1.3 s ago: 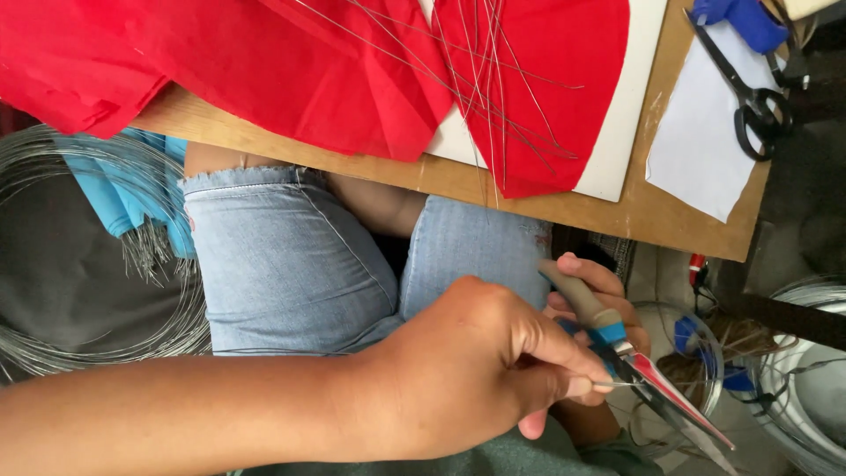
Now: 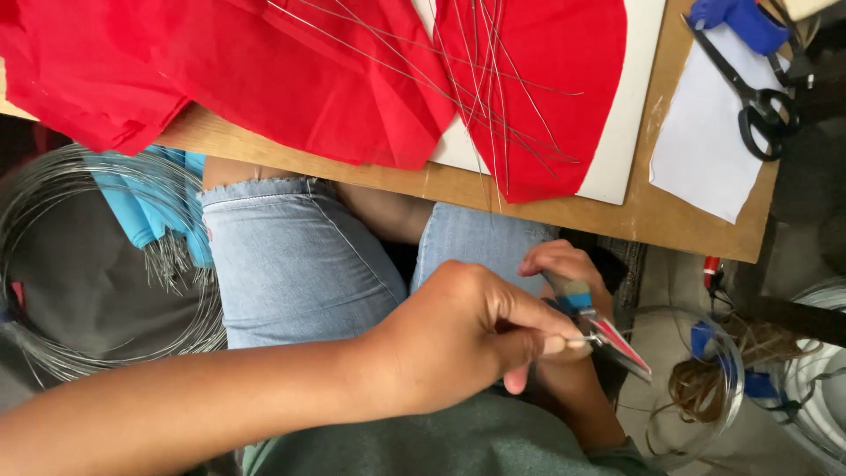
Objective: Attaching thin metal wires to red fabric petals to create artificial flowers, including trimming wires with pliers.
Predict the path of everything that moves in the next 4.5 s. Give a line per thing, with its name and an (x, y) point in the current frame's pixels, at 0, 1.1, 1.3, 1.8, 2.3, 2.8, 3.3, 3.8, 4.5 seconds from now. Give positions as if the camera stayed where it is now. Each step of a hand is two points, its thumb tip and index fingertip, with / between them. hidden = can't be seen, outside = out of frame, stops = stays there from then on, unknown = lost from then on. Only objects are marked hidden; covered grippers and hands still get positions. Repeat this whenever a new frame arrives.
blue and grey handled pliers: (584, 315) (507, 281) (468, 291) (458, 328) (714, 151) stops
bunch of thin cut wires: (489, 95) (489, 95) (489, 95) (489, 95) (489, 95) (489, 95) outside outside outside
single thin wire piece: (576, 341) (520, 28) (520, 28) (520, 28) (520, 28) (520, 28) hidden hidden hidden
left hand: (559, 345)/(584, 347) (565, 209)/(575, 201) (515, 289)/(538, 279) (476, 263)/(501, 247) (401, 297)/(399, 280) (420, 157)/(420, 90) (369, 89)/(375, 47) (370, 97)/(379, 57) (369, 102)/(370, 55)
right hand: (544, 294)/(533, 274) (481, 278)/(486, 273) (450, 289)/(455, 262) (442, 356)/(459, 307) (710, 149)/(744, 173) (531, 3)/(547, 4) (491, 6)/(509, 8) (493, 20)/(511, 21) (499, 18)/(514, 17)

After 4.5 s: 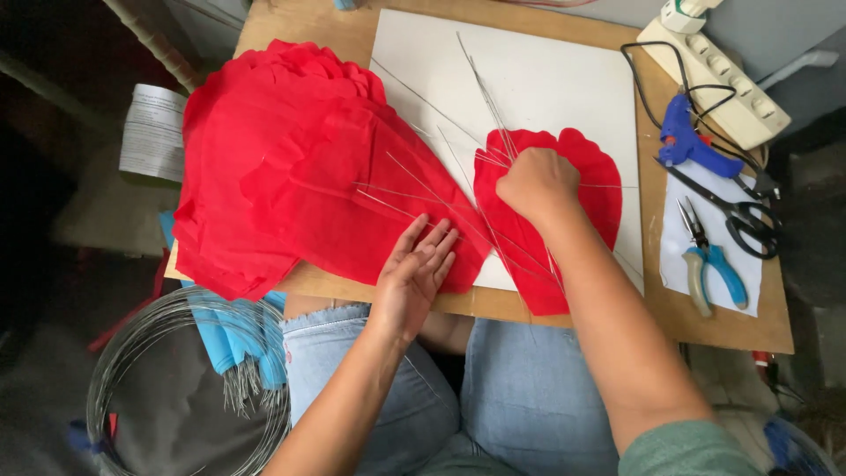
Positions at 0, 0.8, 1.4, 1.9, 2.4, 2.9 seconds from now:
bunch of thin cut wires: (522, 175) (519, 160) (498, 189) (492, 202) (499, 215) (533, 155)
single red fabric petal: (550, 219) (550, 219) (550, 219) (550, 219) (550, 219) (571, 245)
left hand: (430, 249)/(426, 214) (431, 250)/(425, 214) (438, 252)/(427, 216) (446, 253)/(436, 215) (456, 262)/(439, 217) (533, 308)/(540, 243)
right hand: (515, 180)/(525, 176) (503, 171)/(514, 168) (479, 207)/(498, 190) (491, 218)/(496, 220) (511, 236)/(521, 242) (518, 160)/(533, 168)

